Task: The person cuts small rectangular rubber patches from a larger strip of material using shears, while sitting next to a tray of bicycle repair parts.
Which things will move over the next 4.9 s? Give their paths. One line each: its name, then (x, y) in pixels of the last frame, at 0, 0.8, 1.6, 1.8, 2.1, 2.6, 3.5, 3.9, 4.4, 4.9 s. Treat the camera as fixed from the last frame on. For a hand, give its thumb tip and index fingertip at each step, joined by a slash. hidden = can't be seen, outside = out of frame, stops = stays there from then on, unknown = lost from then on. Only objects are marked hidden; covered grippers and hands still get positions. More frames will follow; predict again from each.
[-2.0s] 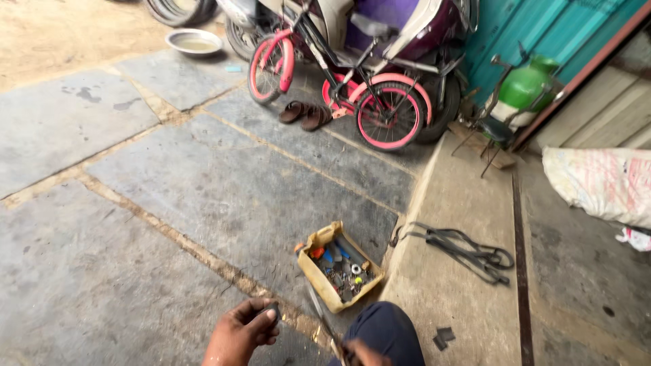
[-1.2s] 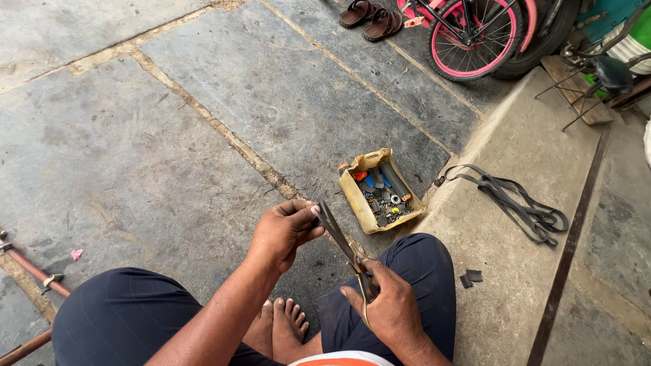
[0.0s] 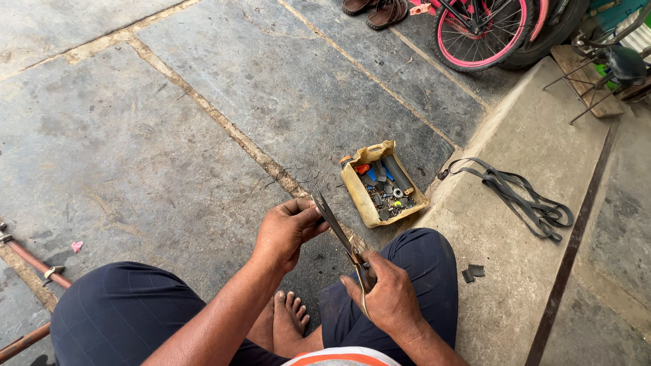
large metal shears with brass handles: (352, 254) (372, 252) (351, 254) (352, 255) (354, 257) (358, 255) (357, 261) (355, 261) (356, 261) (361, 261)
small black rubber patch: (317, 205) (322, 207) (321, 215) (322, 216) (326, 219) (318, 215) (318, 214) (321, 220) (326, 224) (318, 220)
left hand: (317, 207)/(318, 210) (318, 209)/(316, 207) (320, 209)/(323, 214) (321, 210)/(323, 214) (321, 210)/(322, 214) (328, 223)/(331, 227) (321, 214)/(324, 215) (324, 218)/(325, 224) (323, 219)/(326, 222) (327, 230)/(329, 233)
right hand: (343, 282)/(359, 256) (359, 276)/(380, 260) (342, 282)/(358, 258) (343, 283)/(358, 260) (346, 283)/(359, 265) (355, 281)/(368, 259) (352, 290)/(369, 266) (350, 289)/(364, 264) (354, 288)/(365, 264) (361, 286)/(372, 265)

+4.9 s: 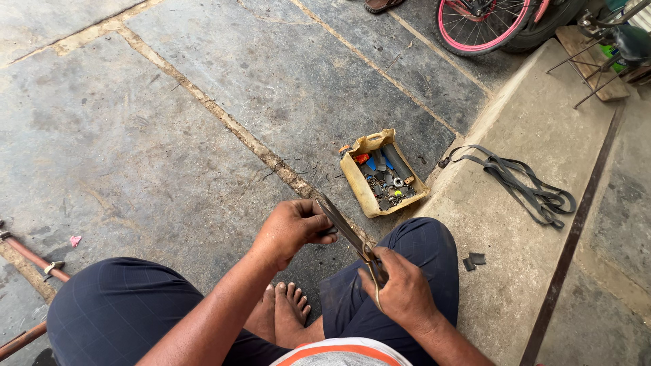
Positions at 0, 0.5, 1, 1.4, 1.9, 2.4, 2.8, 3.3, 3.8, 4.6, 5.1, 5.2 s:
large metal shears with brass handles: (362, 250) (388, 248) (354, 251) (351, 251) (352, 253) (373, 245) (357, 249) (363, 247) (511, 290) (475, 247) (472, 243) (447, 235)
small black rubber patch: (477, 258) (477, 258) (477, 258) (477, 258) (477, 258) (477, 258) (477, 258) (477, 258) (477, 258) (453, 265) (437, 269) (424, 268)
left hand: (328, 218)/(330, 222) (324, 205)/(322, 207) (322, 202)/(325, 205) (323, 205)/(326, 209) (323, 208)/(326, 210) (330, 226)/(331, 225) (324, 209)/(324, 207) (334, 218)/(334, 220) (357, 192)/(351, 193) (322, 238)/(320, 235) (431, 278)/(450, 249) (424, 270)/(434, 253)
right hand: (362, 274)/(373, 254) (378, 267)/(392, 251) (349, 278)/(364, 257) (343, 276)/(357, 257) (347, 277)/(358, 264) (382, 261)/(388, 245) (352, 274)/(366, 253) (364, 268)/(374, 251) (486, 304)/(502, 305) (471, 264)/(479, 258) (455, 268)/(454, 255) (437, 266)/(433, 252)

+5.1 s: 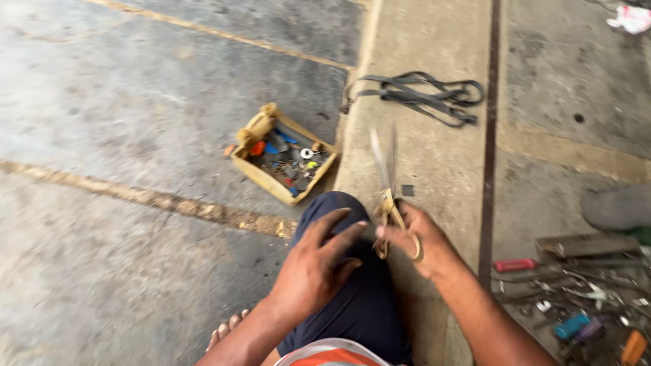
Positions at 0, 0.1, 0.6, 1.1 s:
large metal shears with brass handles: (388, 197) (358, 204) (280, 274) (269, 273)
small black rubber patch: (370, 233) (350, 246) (223, 243) (214, 246)
left hand: (350, 264)/(354, 228) (341, 259)/(342, 238) (210, 251)/(217, 248) (208, 249)/(215, 250)
right hand: (379, 230)/(377, 215) (357, 242)/(353, 226) (285, 310)/(295, 274) (271, 311)/(280, 273)

